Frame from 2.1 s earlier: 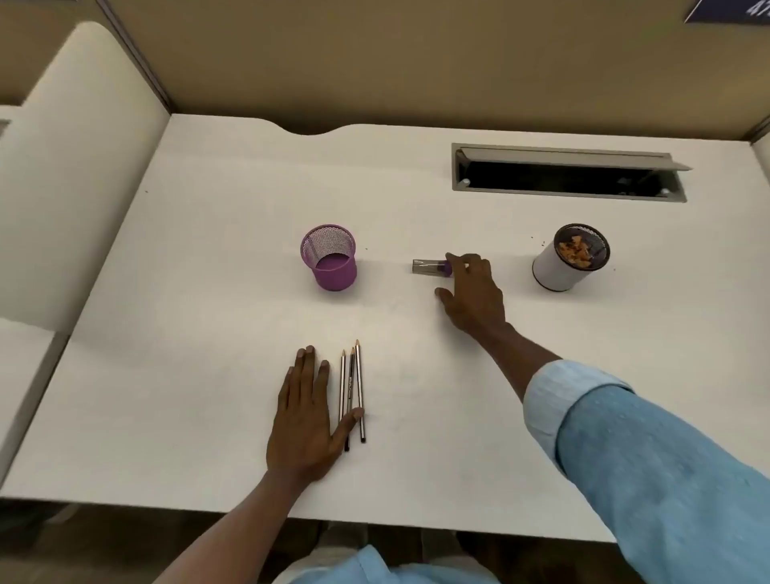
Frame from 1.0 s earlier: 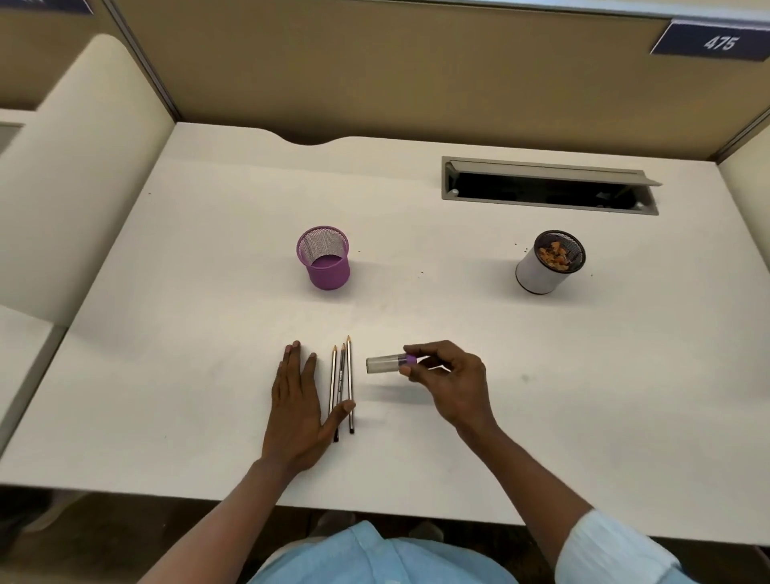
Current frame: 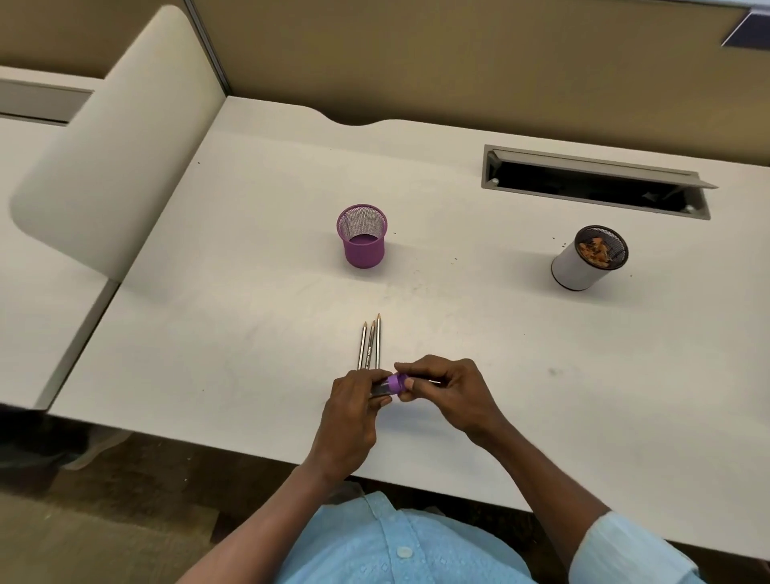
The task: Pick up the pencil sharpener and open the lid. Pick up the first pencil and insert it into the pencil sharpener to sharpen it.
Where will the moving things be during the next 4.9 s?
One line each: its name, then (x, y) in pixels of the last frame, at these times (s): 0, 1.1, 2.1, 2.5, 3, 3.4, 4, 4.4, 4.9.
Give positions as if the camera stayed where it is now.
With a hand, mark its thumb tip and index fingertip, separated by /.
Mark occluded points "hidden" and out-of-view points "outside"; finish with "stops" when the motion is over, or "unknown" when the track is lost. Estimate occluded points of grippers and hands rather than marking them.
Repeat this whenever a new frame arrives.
clear pencil sharpener with purple lid: (385, 387) (356, 378) (388, 364) (406, 369) (410, 374) (408, 374) (408, 373) (411, 367) (413, 373)
black and silver striped pencil: (378, 358) (378, 358) (462, 360) (467, 370) (467, 375) (468, 380) (467, 388) (469, 381) (471, 383)
left hand: (380, 399)/(385, 376) (354, 392)/(354, 372) (385, 374)/(390, 356) (402, 379)/(410, 358) (408, 383)/(415, 363) (403, 383)/(416, 363) (401, 379)/(416, 365) (402, 373)/(418, 359) (404, 379)/(418, 366)
right hand: (410, 381)/(400, 364) (377, 349)/(397, 337) (464, 362)/(458, 358) (467, 370)/(459, 366) (467, 382)/(471, 365) (468, 377)/(472, 380) (465, 380)/(465, 393) (463, 378)/(466, 383) (468, 379)/(470, 383)

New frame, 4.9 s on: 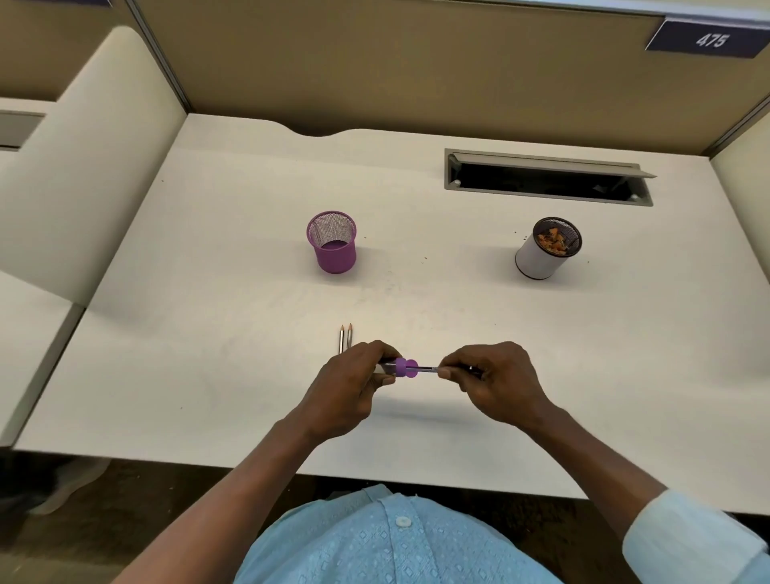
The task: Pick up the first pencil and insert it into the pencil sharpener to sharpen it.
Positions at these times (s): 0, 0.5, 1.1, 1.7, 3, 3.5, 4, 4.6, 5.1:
clear pencil sharpener with purple lid: (390, 367) (392, 364) (394, 361) (395, 360) (394, 365) (396, 365) (400, 375) (397, 372) (405, 382)
black and silver striped pencil: (444, 370) (445, 372) (448, 367) (449, 367) (448, 369) (450, 376) (455, 385) (452, 382) (463, 402)
left hand: (381, 375)/(394, 360) (381, 370)/(395, 354) (386, 366)/(397, 351) (383, 366)/(397, 350) (387, 370)/(396, 356) (381, 372)/(398, 358) (388, 382)/(404, 368) (383, 377)/(401, 363) (392, 386)/(412, 373)
right hand: (442, 368)/(445, 371) (439, 373)/(447, 374) (441, 369)/(445, 369) (439, 369)/(448, 370) (439, 377)/(450, 366) (432, 393)/(439, 383) (443, 378)/(450, 401) (440, 373)/(451, 394) (451, 390)/(470, 412)

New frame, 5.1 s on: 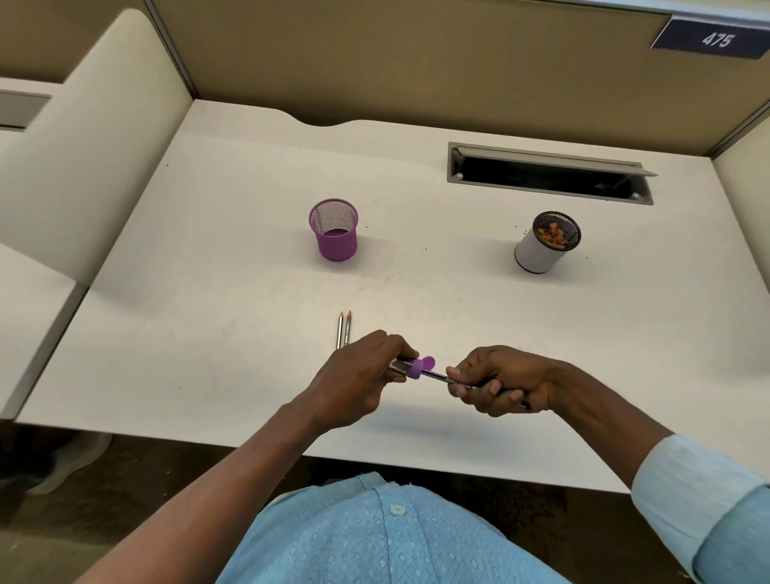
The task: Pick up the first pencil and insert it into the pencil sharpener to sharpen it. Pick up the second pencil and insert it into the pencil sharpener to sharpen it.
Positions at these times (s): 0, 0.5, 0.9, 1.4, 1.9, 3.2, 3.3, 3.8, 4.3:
clear pencil sharpener with purple lid: (402, 366) (397, 368) (396, 367) (392, 352) (384, 346) (377, 352) (374, 351) (348, 346) (346, 347)
black and silver striped pencil: (458, 384) (470, 400) (457, 388) (461, 368) (482, 330) (499, 315) (493, 308) stops
black and silver striped pencil: (348, 335) (348, 335) (348, 335) (348, 335) (348, 335) (348, 335) (348, 335) (348, 335) (358, 355)
left hand: (389, 370)/(410, 356) (382, 370)/(402, 357) (385, 371)/(401, 355) (375, 356)/(396, 343) (387, 358)/(390, 339) (390, 360)/(386, 342) (387, 358)/(383, 341) (364, 352)/(359, 335) (362, 353)/(356, 336)
right hand: (447, 375)/(465, 396) (443, 383)/(443, 398) (439, 379)/(450, 385) (451, 361)/(455, 388) (470, 344)/(464, 358) (494, 324)/(504, 326) (482, 329)/(491, 327) (371, 342)/(383, 341) (366, 353)/(376, 340)

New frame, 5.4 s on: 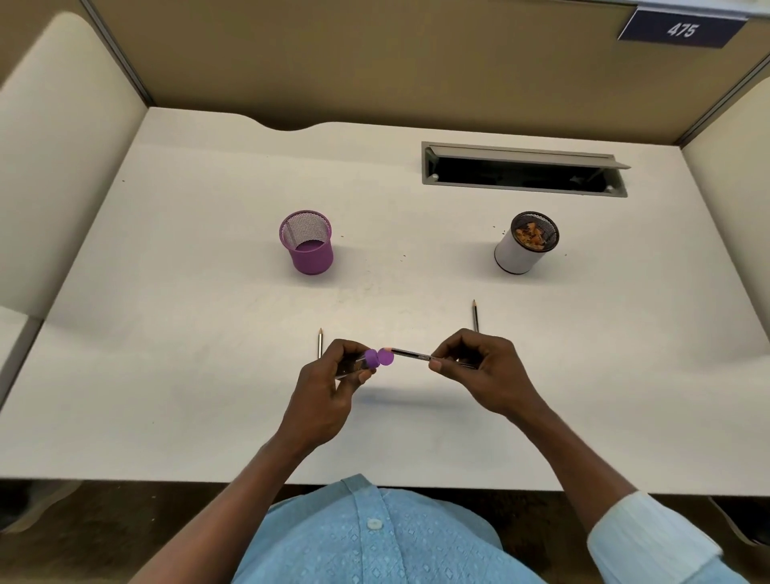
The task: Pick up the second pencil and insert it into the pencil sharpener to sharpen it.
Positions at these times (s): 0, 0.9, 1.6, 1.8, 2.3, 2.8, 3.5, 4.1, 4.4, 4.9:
clear pencil sharpener with purple lid: (357, 364) (361, 370) (356, 375) (356, 371) (358, 362) (364, 366) (356, 365) (364, 367) (365, 377) (360, 365)
black and silver striped pencil: (433, 359) (422, 381) (413, 382) (414, 370) (415, 363) (420, 371) (413, 366) (421, 367) (421, 383) (414, 367)
left hand: (363, 371)/(365, 357) (358, 378)/(368, 366) (350, 382)/(357, 372) (345, 379)/(355, 370) (349, 367)/(361, 360) (357, 372)/(366, 361) (348, 370)/(359, 363) (355, 371)/(365, 363) (357, 383)/(366, 372) (350, 373)/(360, 361)
right hand: (432, 365)/(439, 363) (419, 361)/(423, 388) (404, 385)/(413, 380) (409, 370)/(420, 372) (408, 367)/(420, 364) (406, 379)/(411, 378) (404, 372)/(416, 365) (411, 367)/(424, 368) (406, 377)/(417, 400) (405, 356)/(416, 371)

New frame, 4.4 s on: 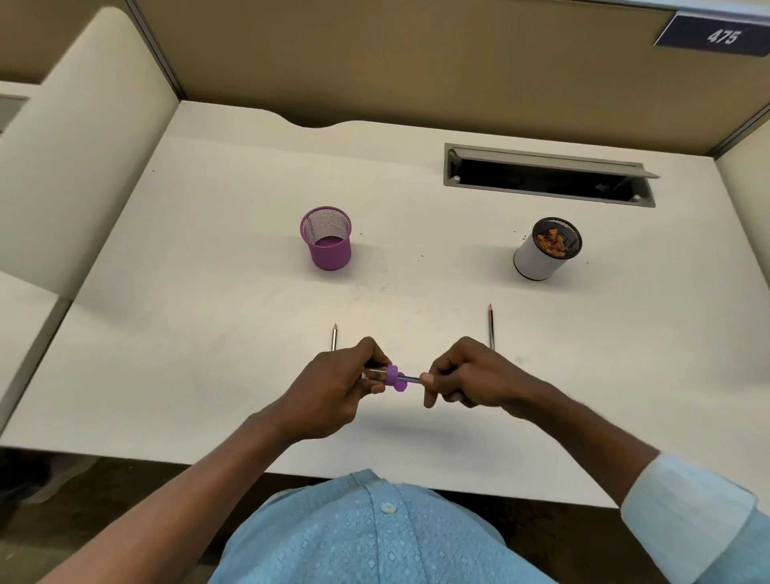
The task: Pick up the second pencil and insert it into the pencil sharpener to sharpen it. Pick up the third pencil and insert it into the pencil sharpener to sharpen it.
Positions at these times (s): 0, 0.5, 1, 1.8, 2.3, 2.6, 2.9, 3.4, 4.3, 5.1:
clear pencil sharpener with purple lid: (378, 374) (373, 362) (379, 363) (376, 357) (376, 366) (378, 365) (385, 372) (378, 360) (376, 369) (384, 367)
black and silver striped pencil: (436, 383) (423, 362) (426, 358) (423, 360) (427, 386) (424, 386) (437, 402) (451, 401) (519, 342) (511, 333)
left hand: (370, 379)/(379, 369) (363, 369)/(374, 358) (371, 369)/(381, 359) (369, 364)/(377, 355) (373, 374)/(380, 361) (372, 370)/(380, 357) (378, 374)/(393, 360) (364, 365)/(383, 351) (385, 377)/(381, 361) (394, 375)/(390, 359)
right hand: (419, 377)/(429, 400) (419, 356)/(429, 371) (422, 369)/(431, 369) (418, 357)/(428, 370) (417, 388)/(429, 376) (419, 362)/(426, 379) (429, 375)/(440, 402) (437, 375)/(443, 402) (513, 325)/(518, 326) (496, 327)/(505, 328)

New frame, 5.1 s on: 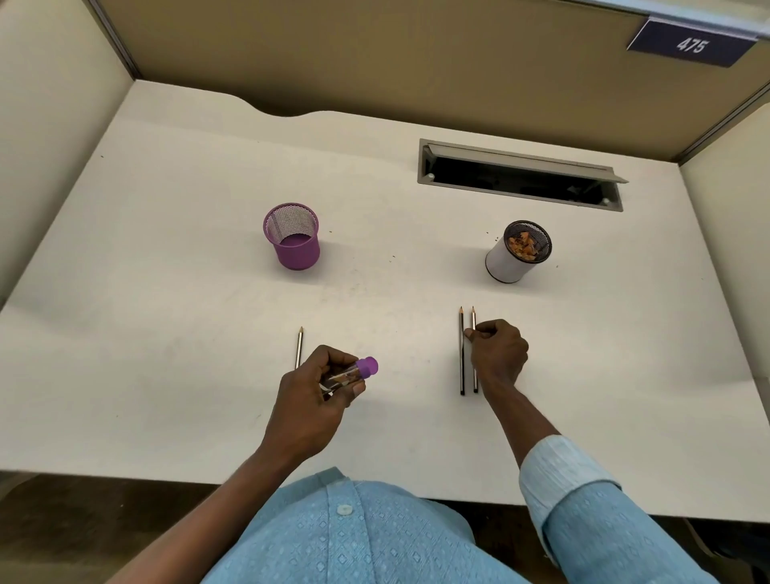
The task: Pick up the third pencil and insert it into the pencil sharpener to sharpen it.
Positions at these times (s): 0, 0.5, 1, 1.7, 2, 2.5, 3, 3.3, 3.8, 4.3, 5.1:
clear pencil sharpener with purple lid: (348, 376) (330, 374) (304, 375) (327, 360) (341, 353) (350, 360) (346, 366) (349, 361) (350, 361) (348, 362) (346, 370)
black and silver striped pencil: (474, 349) (458, 323) stops
black and silver striped pencil: (298, 360) (298, 360) (298, 360) (397, 353) (411, 360) (403, 356) (401, 370) (402, 364) (402, 364) (403, 373) (397, 375)
left hand: (359, 384)/(354, 368) (344, 379)/(338, 362) (322, 381)/(313, 364) (336, 369)/(336, 354) (348, 362)/(350, 349) (355, 371)/(360, 356) (345, 375)/(351, 360) (347, 370)/(354, 356) (348, 370)/(355, 355) (344, 370)/(355, 353) (346, 376)/(351, 363)
right hand: (466, 330)/(475, 331) (425, 342)/(429, 336) (303, 373)/(315, 369) (409, 355)/(406, 356) (417, 365)/(417, 356) (415, 365)/(416, 340) (409, 371)/(411, 378) (410, 359)/(416, 366) (405, 364)/(415, 371) (401, 371)/(401, 391) (397, 391)/(408, 375)

